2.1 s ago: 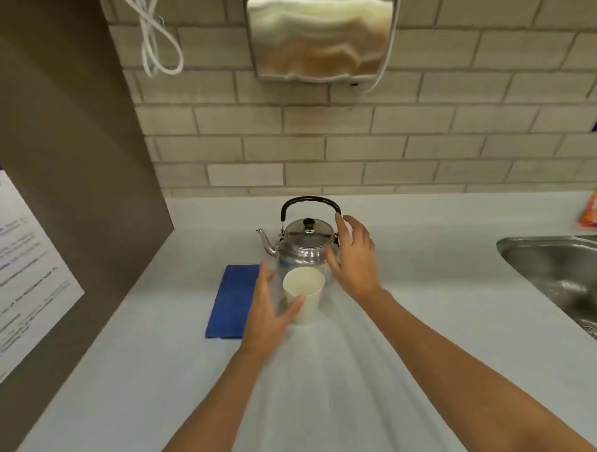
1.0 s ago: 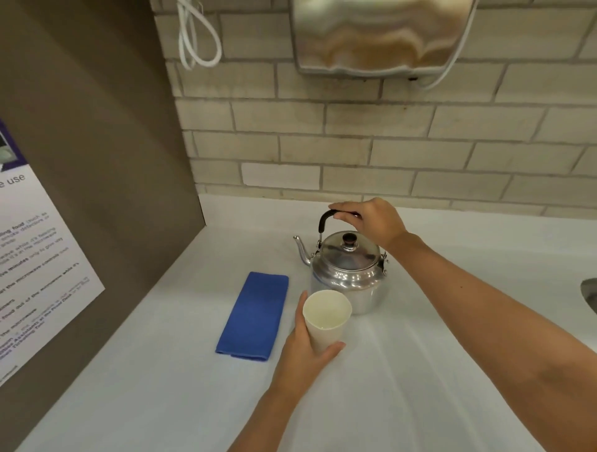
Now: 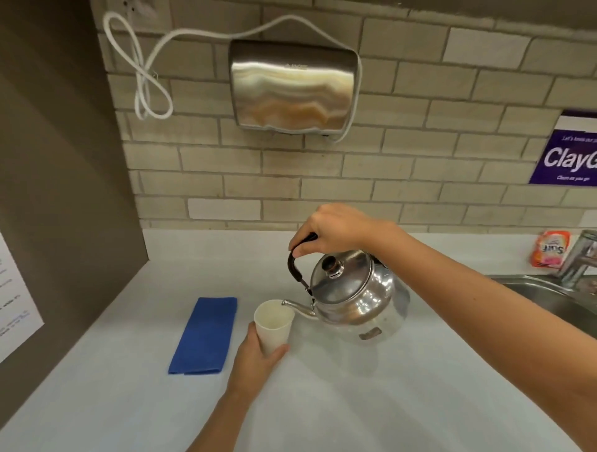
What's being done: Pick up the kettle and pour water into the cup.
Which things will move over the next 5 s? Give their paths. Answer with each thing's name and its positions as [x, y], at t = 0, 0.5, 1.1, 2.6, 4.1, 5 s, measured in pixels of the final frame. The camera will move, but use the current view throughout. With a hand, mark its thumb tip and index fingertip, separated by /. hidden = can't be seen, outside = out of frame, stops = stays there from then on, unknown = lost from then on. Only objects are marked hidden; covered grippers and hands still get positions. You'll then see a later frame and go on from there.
silver kettle with black handle: [356, 292] [355, 283] [351, 284] [352, 287] [350, 285] [344, 267]
right hand: [292, 251]/[289, 246] [282, 255]/[280, 251] [282, 255]/[279, 250] [281, 256]/[277, 251] [278, 257]/[276, 252] [307, 214]/[303, 211]

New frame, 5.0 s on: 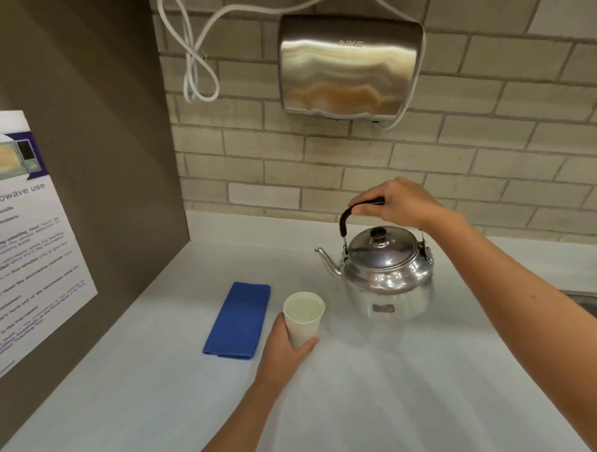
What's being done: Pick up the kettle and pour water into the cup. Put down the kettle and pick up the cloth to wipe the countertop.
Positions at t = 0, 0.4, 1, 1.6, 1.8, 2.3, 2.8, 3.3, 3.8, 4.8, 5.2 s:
silver kettle with black handle: [385, 267] [326, 268] [318, 273] stops
folded blue cloth: [239, 319] [239, 319] [239, 319] [242, 320] [244, 321] [257, 388] [296, 422] [348, 397] [359, 370] [392, 350] [381, 343]
left hand: [320, 338]/[296, 310] [320, 339]/[296, 311] [319, 339]/[295, 311] [243, 292]/[242, 276] [246, 300]/[248, 285] [266, 361]/[246, 332] [313, 390]/[273, 368] [368, 368]/[347, 339] [383, 346]/[362, 319] [408, 326]/[391, 306] [396, 321]/[382, 302]
right hand: [351, 208]/[346, 203] [317, 221]/[313, 219] [317, 223]/[317, 208] [355, 345]/[355, 328] [354, 345]/[355, 326] [353, 343]/[354, 327] [381, 349]/[376, 332] [417, 355]/[408, 335] [420, 351]/[409, 334] [434, 325]/[432, 320] [416, 337]/[408, 328]

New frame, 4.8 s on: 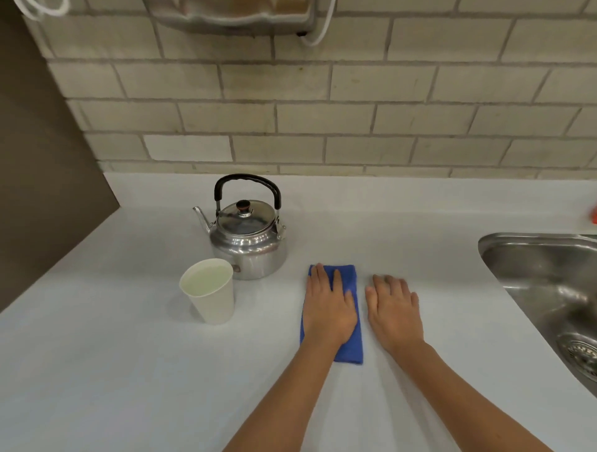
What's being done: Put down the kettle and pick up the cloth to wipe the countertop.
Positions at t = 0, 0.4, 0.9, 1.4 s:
folded blue cloth: [332, 313] [320, 308] [194, 422] [103, 371]
left hand: [344, 288]/[330, 266] [331, 284]/[320, 263] [213, 378]/[195, 341] [110, 342]/[88, 321]
right hand: [370, 286]/[376, 279] [349, 300]/[346, 290] [260, 320]/[265, 303] [265, 314]/[270, 301]

